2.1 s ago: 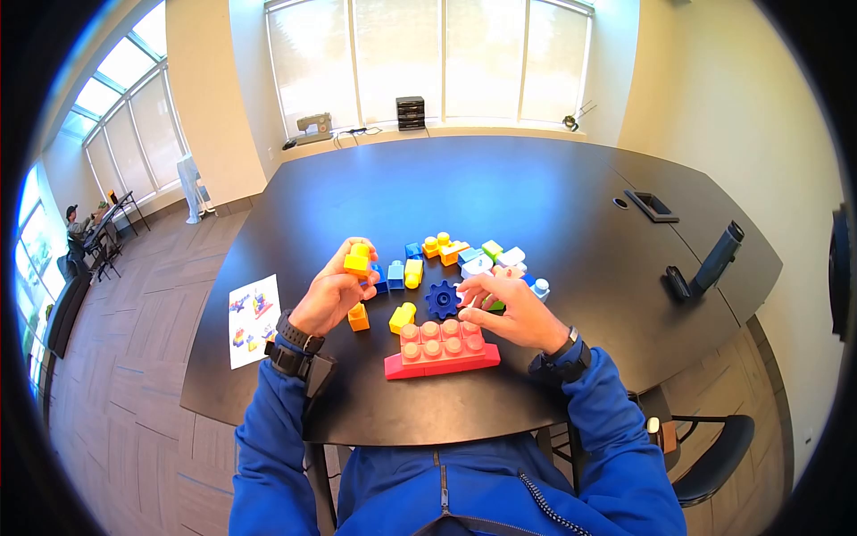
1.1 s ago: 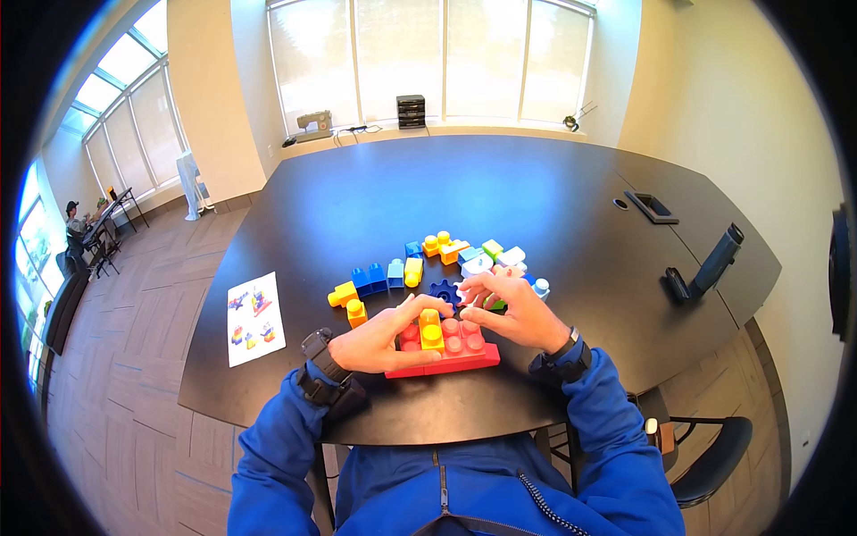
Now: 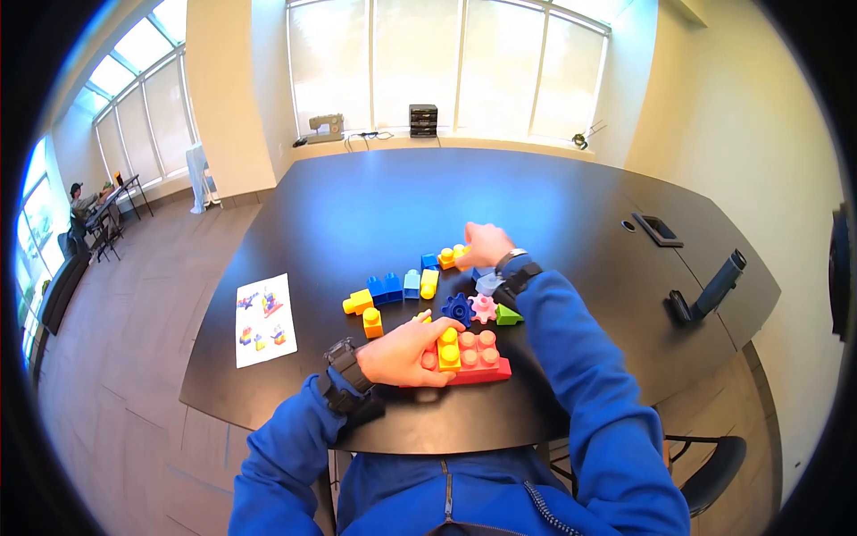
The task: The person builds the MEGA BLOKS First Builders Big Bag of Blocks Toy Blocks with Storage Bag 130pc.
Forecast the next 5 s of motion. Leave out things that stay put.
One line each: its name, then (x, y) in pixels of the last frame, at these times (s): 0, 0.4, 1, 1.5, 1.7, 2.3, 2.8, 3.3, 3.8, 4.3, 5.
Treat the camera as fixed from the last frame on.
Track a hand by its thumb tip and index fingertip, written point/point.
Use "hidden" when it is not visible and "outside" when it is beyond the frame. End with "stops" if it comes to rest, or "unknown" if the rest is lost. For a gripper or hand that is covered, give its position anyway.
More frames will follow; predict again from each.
yellow two-stud block: (462, 259) (477, 328) (472, 348) stops
orange-yellow one-stud block: (372, 323) (372, 323) (372, 323) (372, 323) (373, 322) (427, 332) stops
orange-yellow one-stud block: (358, 303) (358, 303) (358, 303) (358, 303) (358, 303) (358, 303) (358, 303) (358, 303) (362, 301) (395, 281) (472, 296)
left hand: (451, 375)/(463, 327) (455, 376)/(456, 320) (448, 370)/(446, 328) (396, 322)/(389, 283) (377, 328)/(374, 299) (429, 343)/(430, 320) (433, 367)/(438, 313) (429, 379)/(434, 323) (394, 313)/(384, 282) (392, 280)/(395, 257) (421, 341)/(426, 290)
right hand: (454, 263)/(468, 237) (484, 346)/(475, 303) (474, 365)/(472, 330) (481, 368)/(472, 297) (478, 373)/(464, 306) (475, 368)/(464, 308) (470, 248)/(467, 235) (444, 273)/(424, 270) (490, 250)/(480, 241) (442, 276)/(419, 247) (477, 310)/(471, 283)

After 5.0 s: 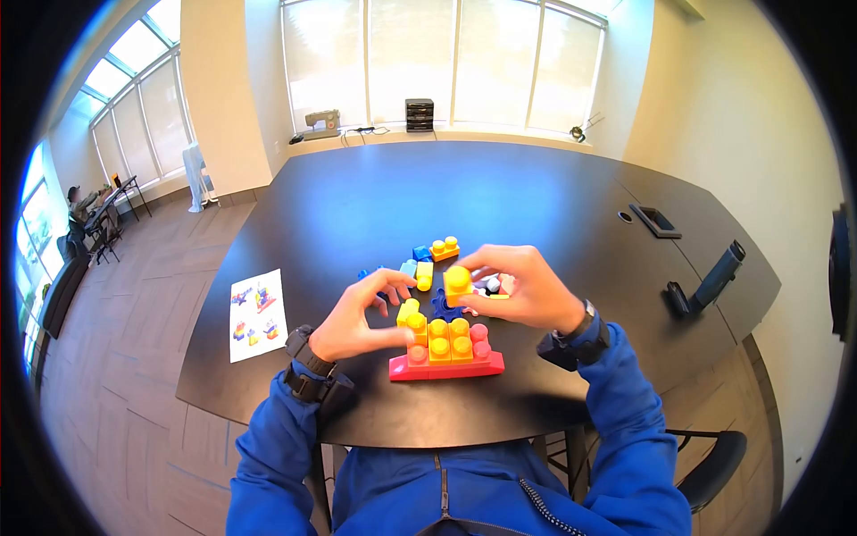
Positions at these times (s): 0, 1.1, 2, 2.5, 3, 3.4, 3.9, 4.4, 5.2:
yellow two-stud block: (445, 249) (445, 249) (446, 312) (449, 327) stops
orange-yellow one-stud block: (458, 285) (483, 330) stops
lime green block: (503, 308) (503, 308) (503, 308) (503, 308) (503, 308) (503, 308) (503, 308) (504, 309) (459, 271)
left hand: (409, 333)/(414, 281) (425, 374)/(424, 326) (426, 373)/(422, 324) (422, 370)/(424, 328) (422, 367)/(420, 327) (421, 371)/(426, 326) (384, 297)/(390, 283) (397, 319)/(403, 303) (431, 284)/(435, 250)
right hand: (464, 300)/(458, 273) (473, 258)/(462, 246) (461, 308)/(454, 298) (460, 330)/(457, 318) (460, 326)/(455, 316) (456, 328)/(450, 315) (519, 252)/(512, 247) (506, 311)/(506, 296) (468, 274)/(463, 250)

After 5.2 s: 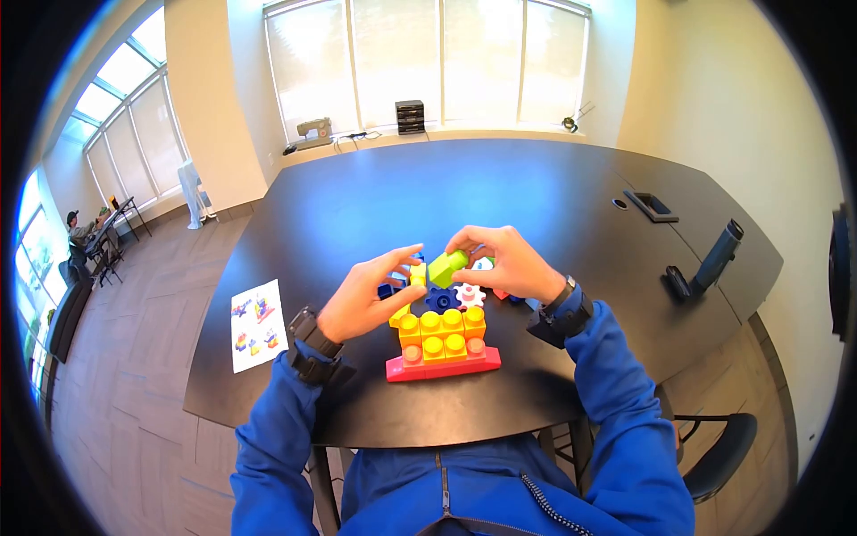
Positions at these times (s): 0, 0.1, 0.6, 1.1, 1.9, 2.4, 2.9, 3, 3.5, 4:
lime green block: (447, 268) (434, 262) (397, 305) (404, 316) stops
lime green block: (491, 249) (491, 249) (491, 248) (489, 233) (475, 305) stops
dark blue block: (363, 287) (363, 287) (363, 287) (363, 287) (363, 287) (363, 287) (363, 287) (363, 287) (359, 280) (427, 300)
dark blue block: (519, 292) (519, 292) (519, 292) (519, 292) (519, 292) (519, 292) (500, 288) (499, 288) (501, 279) (473, 251)
left hand: (420, 283)/(423, 249) (429, 279)/(432, 240) (394, 319)/(393, 287) (402, 332)/(397, 309) (404, 333)/(394, 313) (364, 285)/(360, 273) (351, 277)/(345, 268) (352, 277)/(345, 274) (365, 291)/(353, 264) (427, 314)/(425, 278)
right hand: (457, 271)/(450, 248) (443, 265)/(436, 239) (489, 250)/(496, 238) (480, 239)/(484, 225) (476, 316)/(471, 295) (521, 277)/(518, 262) (499, 294)/(500, 275) (499, 294)/(500, 276) (501, 284)/(499, 267) (479, 260)/(473, 225)

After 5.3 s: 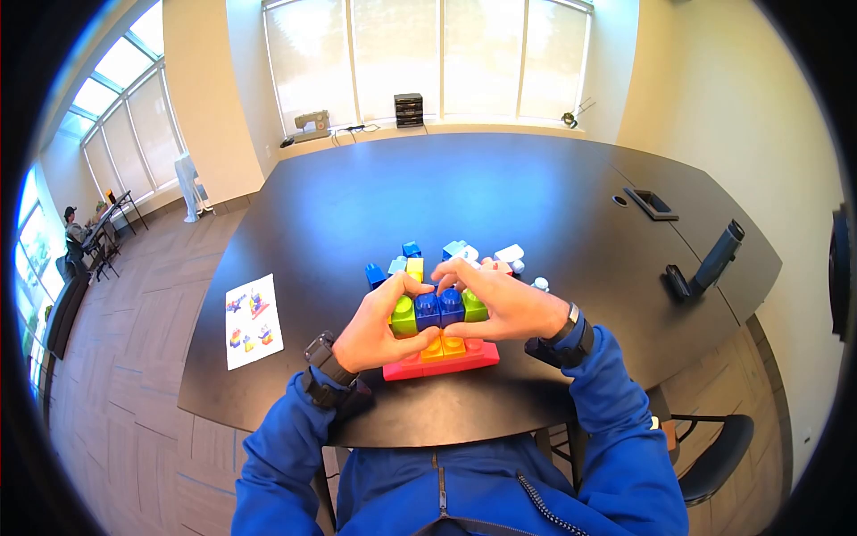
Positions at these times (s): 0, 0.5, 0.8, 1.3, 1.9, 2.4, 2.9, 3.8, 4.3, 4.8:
lemon yellow one-stud block: (390, 310) (390, 310) (390, 310) (390, 310) (390, 310) (390, 310) (383, 305) (380, 269) (397, 295) (396, 296)
lemon yellow one-stud block: (415, 268) (415, 268) (415, 268) (415, 268) (415, 268) (415, 268) (415, 268) (443, 266) (466, 263) (471, 287)
left hand: (433, 325)/(422, 289) (438, 328)/(425, 290) (438, 327)/(426, 290) (438, 327)/(426, 290) (365, 261)/(355, 252) (368, 269)/(360, 255) (392, 309)/(386, 293) (367, 273)/(381, 250) (390, 310)/(387, 285) (391, 314)/(385, 291)
right hand: (447, 324)/(441, 280) (448, 329)/(440, 290) (448, 330)/(439, 293) (445, 330)/(441, 294) (463, 243)/(453, 236) (453, 242)/(448, 239) (456, 274)/(443, 267) (448, 269)/(443, 259) (475, 267)/(461, 239) (480, 292)/(471, 262)

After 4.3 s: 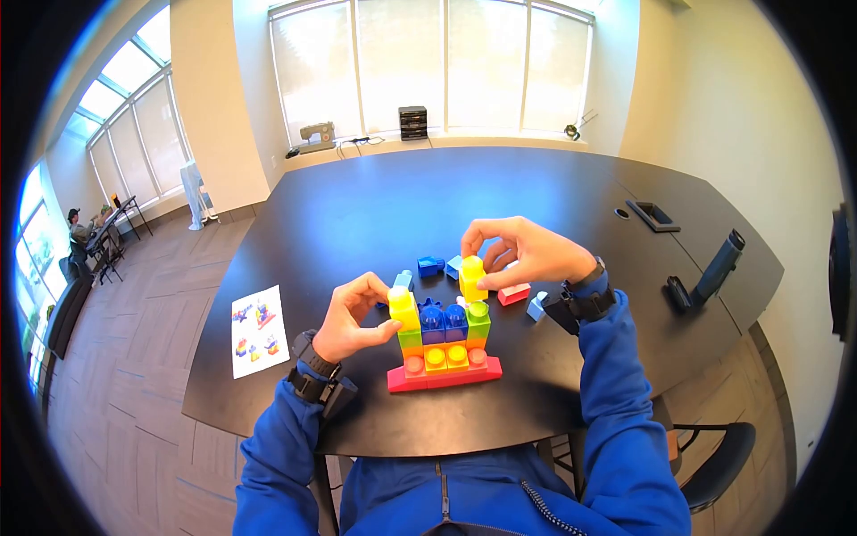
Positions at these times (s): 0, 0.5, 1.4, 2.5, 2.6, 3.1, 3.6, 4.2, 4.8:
dark blue block: hidden hidden hidden (380, 287) (380, 267) (428, 292) (432, 287) (434, 307) (434, 308)
dark blue block: (430, 267) (430, 267) (430, 267) (427, 256) (435, 244) (482, 266) (465, 285) (462, 306) (454, 308)
lemon yellow one-stud block: (473, 279) (477, 301) (483, 307) (483, 307) (483, 307) (483, 307) (483, 307) (483, 307) hidden
left hand: (397, 323)/(394, 298) (398, 327)/(392, 304) (398, 327)/(401, 303) (385, 297)/(375, 273) (384, 280)/(375, 255) (435, 309)/(431, 274) (435, 309)/(422, 276) (437, 325)/(419, 297) (439, 332)/(421, 297)
right hand: (480, 282)/(467, 254) (485, 306)/(477, 277) (498, 322)/(471, 291) (439, 257)/(426, 245) (446, 244)/(432, 230) (477, 259)/(459, 245) (469, 282)/(456, 267) (468, 300)/(464, 284) (419, 326)/(435, 292)

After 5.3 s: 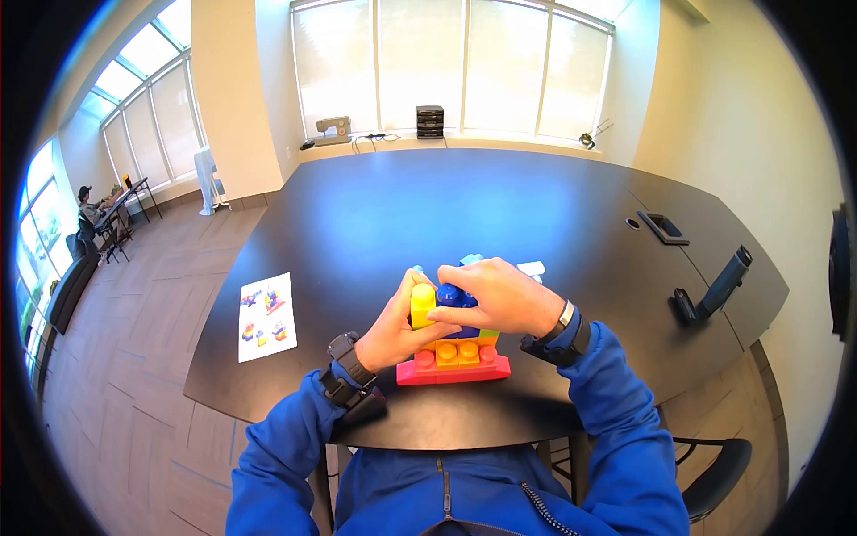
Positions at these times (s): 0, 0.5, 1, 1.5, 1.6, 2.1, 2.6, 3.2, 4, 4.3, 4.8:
long red base block: (454, 373) (454, 371) (423, 337) (402, 332) (405, 337) (438, 379) (456, 396) (460, 359) (469, 355) stops
yellow two-stud block: (446, 354) (446, 354) (410, 315) (386, 310) (388, 315) (426, 359) (447, 377) (455, 340) (463, 337) stops
yellow two-stud block: (467, 352) (467, 352) (430, 315) (406, 311) (408, 316) (447, 362) (471, 380) (478, 339) (484, 335) stops
yellow two-stud block: (457, 340) (457, 340) (420, 304) (396, 299) (398, 304) (437, 349) (461, 367) (466, 327) stops
orange-yellow one-stud block: (424, 344) (424, 344) (391, 306) (368, 302) (370, 307) (406, 346) (427, 364) (434, 333) (441, 330) stops
orange-yellow one-stud block: (487, 340) (487, 340) (448, 305) (426, 301) (428, 306) (471, 353) (494, 371) (494, 326) (502, 322) stops
lime green block: (422, 332) (422, 332) (388, 294) (364, 289) (366, 294) (405, 336) (427, 354) (434, 321) stops
lime green block: hidden hidden (450, 291) (426, 287) (428, 291) (475, 340) (498, 359) (497, 314) (505, 310) stops
dark blue block: hidden hidden (409, 290) (385, 285) (387, 290) (426, 334) (452, 353) (456, 318) stops
dark blue block: (469, 332) (448, 308) (431, 289) (406, 284) (409, 289) (451, 335) (476, 355) (477, 315) stops
dark blue block: (449, 297) (447, 299) (406, 265) (380, 261) (383, 266) (427, 307) (456, 327) (458, 289) stops
dark blue block: (467, 300) (471, 297) (427, 264) (401, 260) (404, 265) (453, 309) (481, 329) (482, 288) stops
lemon yellow one-stud block: (423, 304) (423, 304) (387, 267) (362, 262) (364, 267) (406, 306) (429, 323) (431, 291) (446, 287) stops
lemon yellow one-stud block: hidden hidden (450, 264) (424, 260) (428, 266) (479, 313) (507, 334) (504, 288) stops
light blue block: (416, 269) (416, 269) (416, 269) (416, 269) (416, 269) (416, 269) (416, 269) (416, 269) (411, 241) (459, 247) (463, 267)
light blue block: (471, 260) (471, 260) (471, 260) (471, 260) (471, 260) (471, 260) (469, 274) (460, 257) (503, 221) (505, 233) (504, 248)
left hand: (454, 322)/(434, 291) (441, 368)/(456, 314) (403, 326)/(410, 282) (378, 320)/(389, 286) (380, 327)/(393, 291) (415, 376)/(435, 343) (435, 393)/(458, 358) (451, 353)/(455, 302) (403, 252)/(393, 246) (445, 262)/(444, 238) (449, 281)/(450, 264)
right hand: (438, 308)/(445, 281) (438, 315)/(448, 275) (492, 234)/(498, 232) (501, 250)/(497, 243) (497, 258)/(491, 251) (505, 259)/(493, 249) (477, 280)/(459, 265) (465, 268)/(456, 246) (503, 231)/(494, 206) (502, 242)/(495, 213) (499, 259)/(491, 230)

